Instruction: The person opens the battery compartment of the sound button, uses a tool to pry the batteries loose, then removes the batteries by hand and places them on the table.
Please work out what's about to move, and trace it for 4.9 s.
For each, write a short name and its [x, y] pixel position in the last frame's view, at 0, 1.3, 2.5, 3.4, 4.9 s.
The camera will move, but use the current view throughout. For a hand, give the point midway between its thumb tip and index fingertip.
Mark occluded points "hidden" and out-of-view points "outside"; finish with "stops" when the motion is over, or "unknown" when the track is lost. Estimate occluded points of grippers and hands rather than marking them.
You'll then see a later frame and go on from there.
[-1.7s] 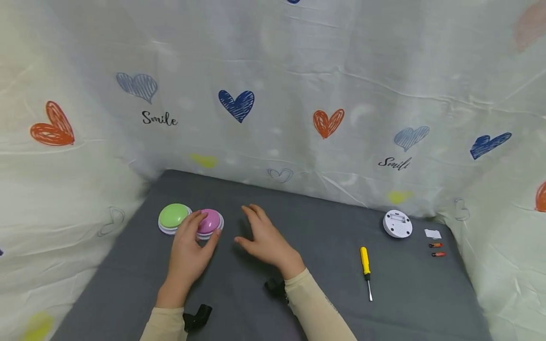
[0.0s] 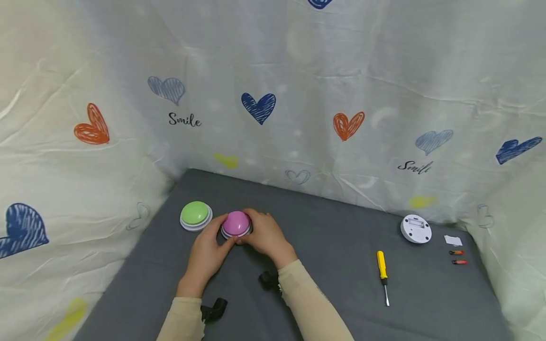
pink sound button with white base: [236, 225] [295, 239] [315, 248] [319, 248] [315, 251]
left hand: [219, 224] [276, 238] [296, 247] [302, 247] [297, 246]
right hand: [225, 224] [282, 237] [302, 246] [305, 243] [297, 247]

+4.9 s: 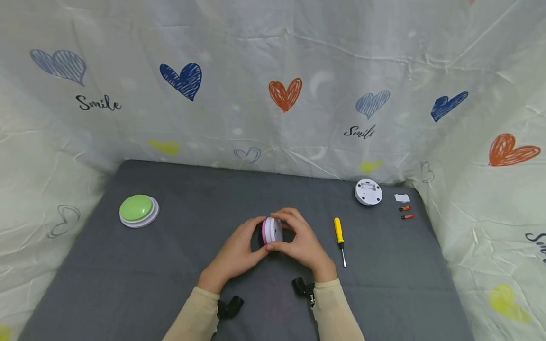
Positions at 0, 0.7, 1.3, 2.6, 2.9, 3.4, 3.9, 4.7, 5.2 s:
white battery cover: hidden [275, 236] [269, 239] [264, 234] [264, 238] [265, 240] [265, 241] [264, 241] hidden
right hand: [253, 230] [253, 230] [256, 230] [262, 229] [262, 229] [264, 227] [259, 228] [249, 237] [250, 239]

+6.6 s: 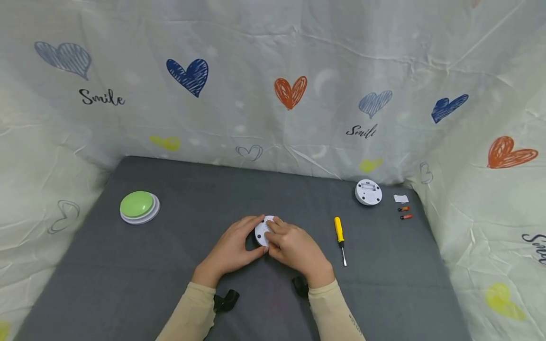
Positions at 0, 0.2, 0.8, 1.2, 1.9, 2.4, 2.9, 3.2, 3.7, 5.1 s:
white battery cover: hidden hidden hidden hidden hidden hidden [270, 235] [271, 235] [271, 236] [288, 231]
right hand: [253, 237] [252, 240] [250, 238] [252, 237] [254, 238] [254, 239] [254, 238] [252, 237] [252, 236] [269, 235]

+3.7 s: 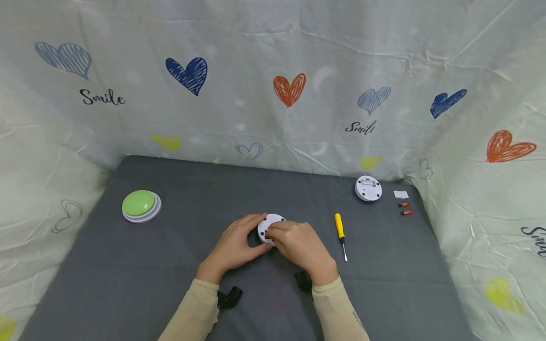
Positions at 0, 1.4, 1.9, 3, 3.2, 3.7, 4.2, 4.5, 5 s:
white battery cover: [271, 233] [289, 228] [290, 230] [366, 212] [390, 216] [391, 216] [387, 208] stops
right hand: [253, 234] [270, 232] [270, 233] [344, 215] [367, 218] [368, 217] [364, 207] stops

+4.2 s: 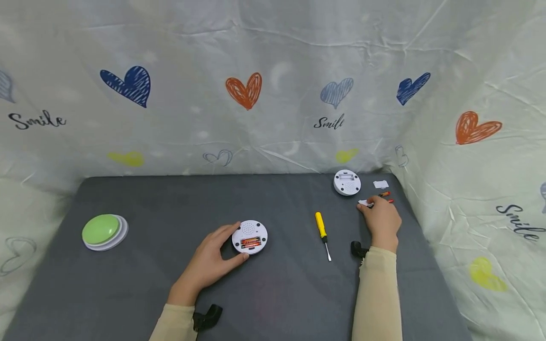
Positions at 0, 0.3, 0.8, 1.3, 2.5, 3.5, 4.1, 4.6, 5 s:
yellow-handled screwdriver: [323, 234] [323, 234] [323, 234] [323, 234] [323, 233] [332, 211] [321, 208] [310, 209] [300, 212]
right hand: [344, 203] [342, 202] [342, 201] [316, 208] [297, 222] [311, 202] [300, 202] [293, 205] [283, 209]

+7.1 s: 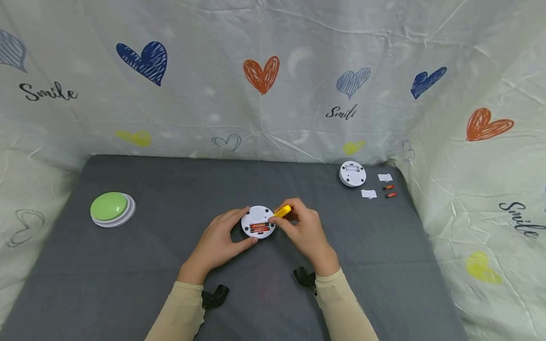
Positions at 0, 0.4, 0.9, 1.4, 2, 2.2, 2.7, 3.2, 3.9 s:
yellow-handled screwdriver: [275, 217] [277, 215] [280, 214] [284, 214] [291, 211] [294, 209] [295, 208] [299, 206] [302, 206]
right hand: [259, 214] [259, 211] [261, 212] [264, 212] [273, 207] [275, 205] [278, 203] [281, 201] [285, 199]

